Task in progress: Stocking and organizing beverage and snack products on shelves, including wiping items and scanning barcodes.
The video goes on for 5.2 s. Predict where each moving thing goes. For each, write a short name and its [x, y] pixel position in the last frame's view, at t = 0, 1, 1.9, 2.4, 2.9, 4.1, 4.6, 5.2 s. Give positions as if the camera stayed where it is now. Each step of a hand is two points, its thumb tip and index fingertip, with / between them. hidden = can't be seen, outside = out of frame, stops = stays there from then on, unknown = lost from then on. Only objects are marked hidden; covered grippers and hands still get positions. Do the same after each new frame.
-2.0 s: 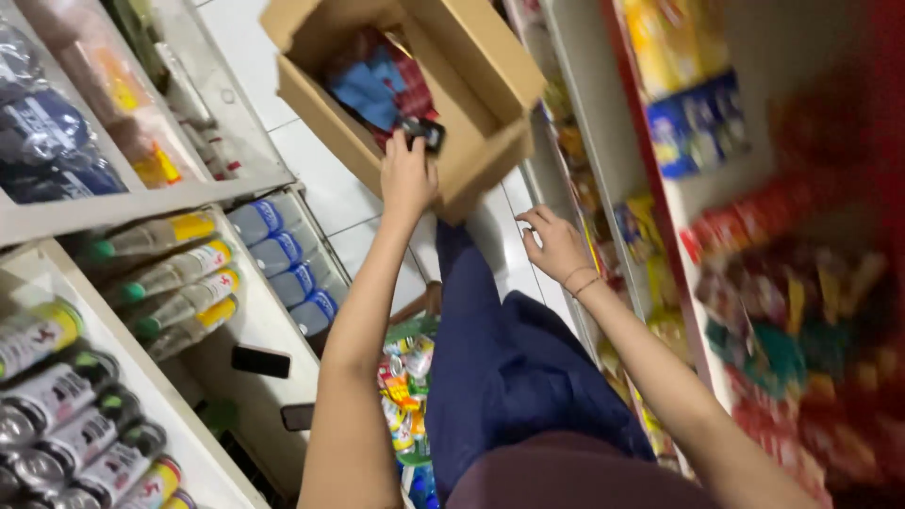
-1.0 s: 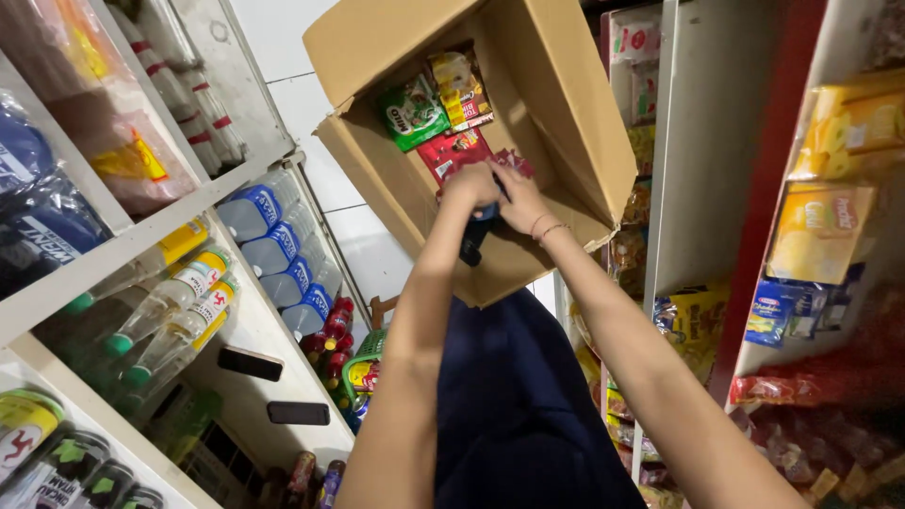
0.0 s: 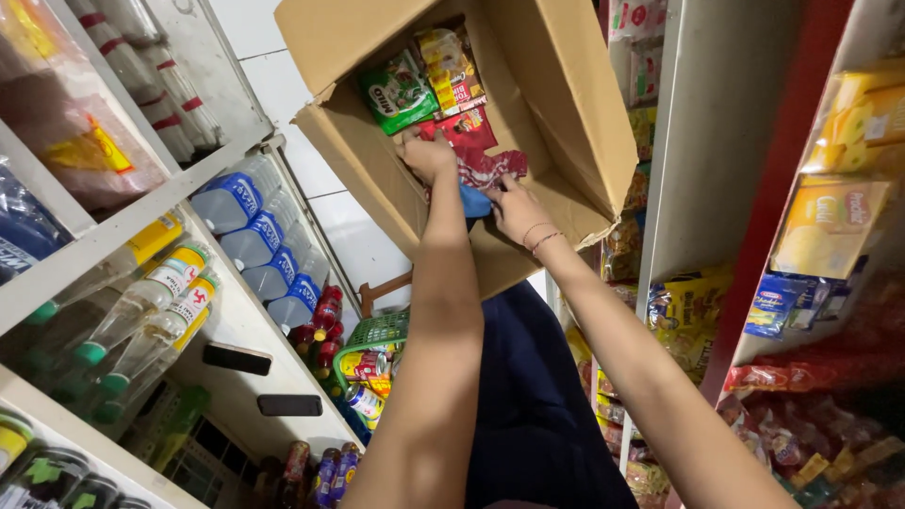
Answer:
red checked cloth: [491, 167] [550, 301] stops
red Drink Beng-Beng sachet: [458, 133] [536, 163] outside outside outside outside outside outside
left hand: [439, 132]/[416, 128] [506, 202]/[498, 205] outside outside outside outside outside outside
right hand: [497, 209]/[483, 192] [549, 185]/[534, 170] outside outside outside outside outside outside

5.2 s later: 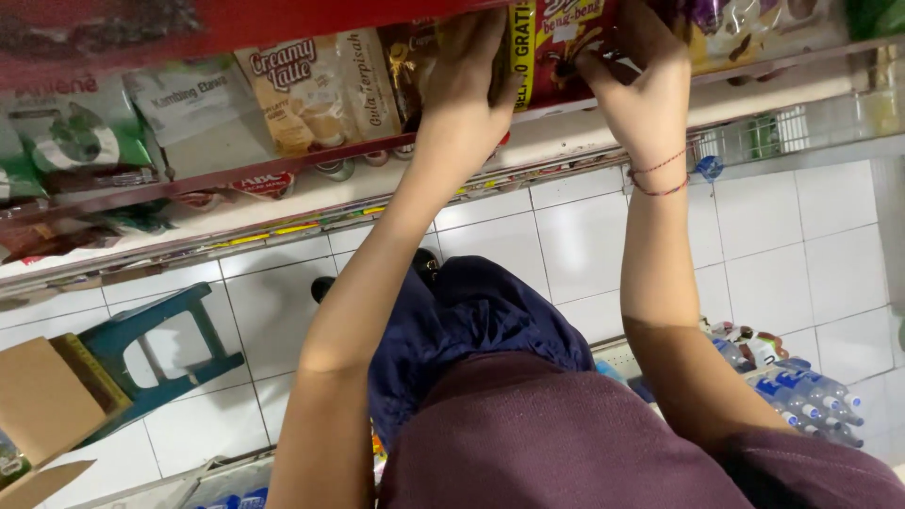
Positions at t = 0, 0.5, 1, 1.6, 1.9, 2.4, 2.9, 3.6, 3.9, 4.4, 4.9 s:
red Drink Beng-Beng sachet: [559, 49] [562, 53] [529, 48] hidden hidden hidden hidden hidden hidden hidden hidden
green Milo sachet: [80, 419] [80, 419] [80, 419] [80, 419] [80, 419] [80, 419] [162, 363] [61, 371] [45, 368] [24, 376] outside
green Chocolatos sachet: hidden hidden hidden hidden hidden hidden hidden [69, 391] [69, 384] [60, 389] [18, 413]
brown Torabika Cappuccino sachet: outside outside outside outside outside outside outside outside outside [32, 405] [47, 402]
left hand: [516, 79]/[501, 1] [520, 87]/[507, 9] [454, 147]/[440, 108] [124, 397]/[103, 390] [60, 451]/[45, 450] [150, 357]/[161, 364] [123, 384]/[147, 376] [44, 394]/[48, 388] [121, 359]/[130, 364] [87, 371]/[90, 374] outside
right hand: [588, 61]/[598, 12] [597, 55]/[601, 6] [573, 68]/[591, 13] [114, 373]/[91, 375] [101, 407]/[91, 409] [54, 419]/[48, 419] [72, 393]/[67, 395] [46, 383]/[48, 375] [43, 370]/[44, 362] [34, 371]/[35, 365] outside

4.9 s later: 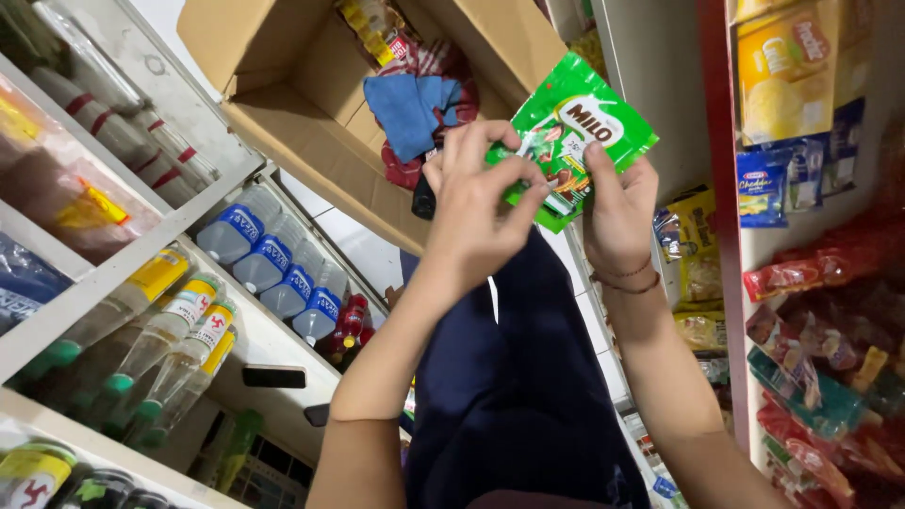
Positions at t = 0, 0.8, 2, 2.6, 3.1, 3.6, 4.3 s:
green Milo sachet: [575, 137] [548, 188] [335, 115] stops
green Chocolatos sachet: [525, 223] [526, 244] [543, 165] [544, 170] [580, 217] [787, 404] outside
brown Torabika Cappuccino sachet: [376, 28] [376, 28] [376, 28] [345, 59] [460, 208] outside outside
left hand: [544, 189]/[532, 184] [545, 205]/[498, 135] [385, 74]/[383, 63] [404, 57]/[400, 58] [456, 161]/[459, 152] [757, 431]/[730, 407] outside
right hand: [591, 146]/[583, 125] [572, 159]/[560, 133] [537, 174]/[547, 146] [538, 176]/[545, 151] [593, 210]/[652, 164] [720, 407]/[723, 389] outside

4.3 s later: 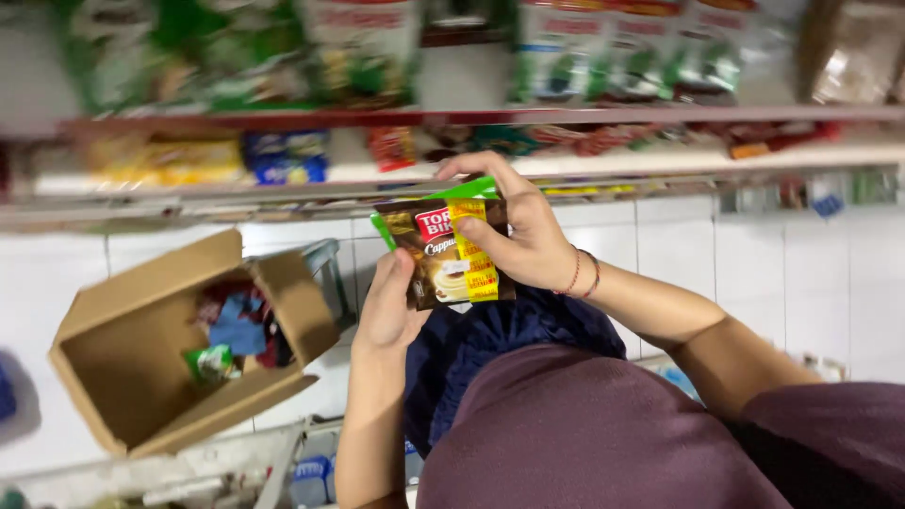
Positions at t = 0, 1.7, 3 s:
green Chocolatos sachet: [431, 205] [739, 215] [793, 178]
brown Torabika Cappuccino sachet: [450, 252] hidden outside
left hand: [401, 250]/[445, 225] [721, 204]/[731, 200] [811, 206]/[797, 180]

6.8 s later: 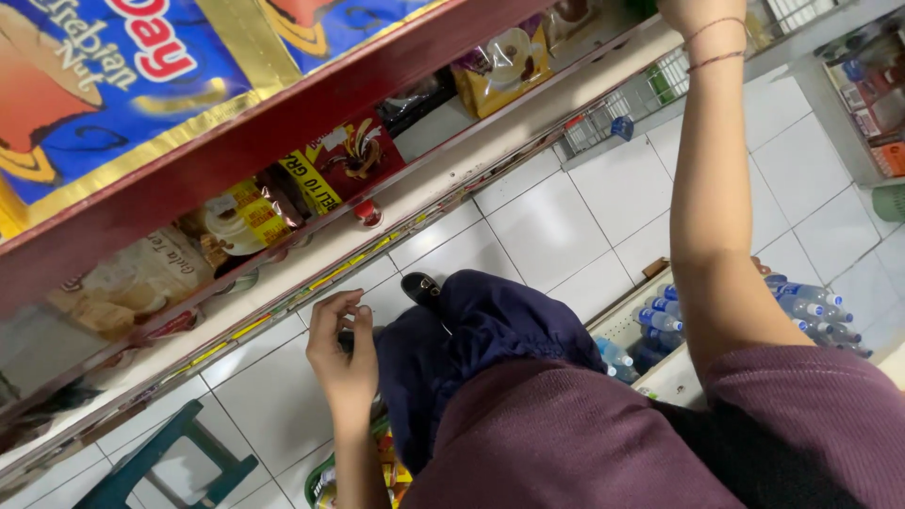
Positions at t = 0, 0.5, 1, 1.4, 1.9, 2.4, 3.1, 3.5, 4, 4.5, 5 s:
green Milo sachet: outside outside outside outside outside outside outside outside [214, 468] [215, 468] outside
left hand: [362, 310]/[359, 294] [356, 306]/[351, 289] [336, 315]/[330, 300] [245, 412]/[228, 401] outside outside [198, 483]/[189, 481] outside outside outside outside

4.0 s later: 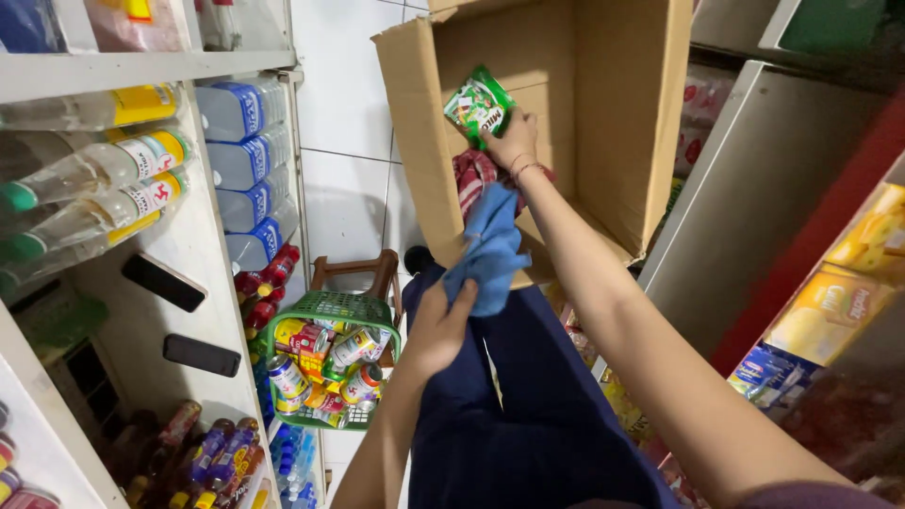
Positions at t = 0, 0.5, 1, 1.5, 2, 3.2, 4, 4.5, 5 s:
blue cloth: [488, 252] [475, 272] [608, 297] outside outside outside outside outside outside
green Milo sachet: [478, 107] [472, 96] [624, 303] outside outside outside outside outside outside
left hand: [472, 279]/[478, 261] [447, 299]/[435, 241] [594, 366]/[571, 305] outside outside outside outside outside outside
right hand: [483, 127]/[512, 101] [486, 102]/[498, 96] [605, 259]/[598, 239] [740, 499]/[645, 390] outside outside outside outside outside

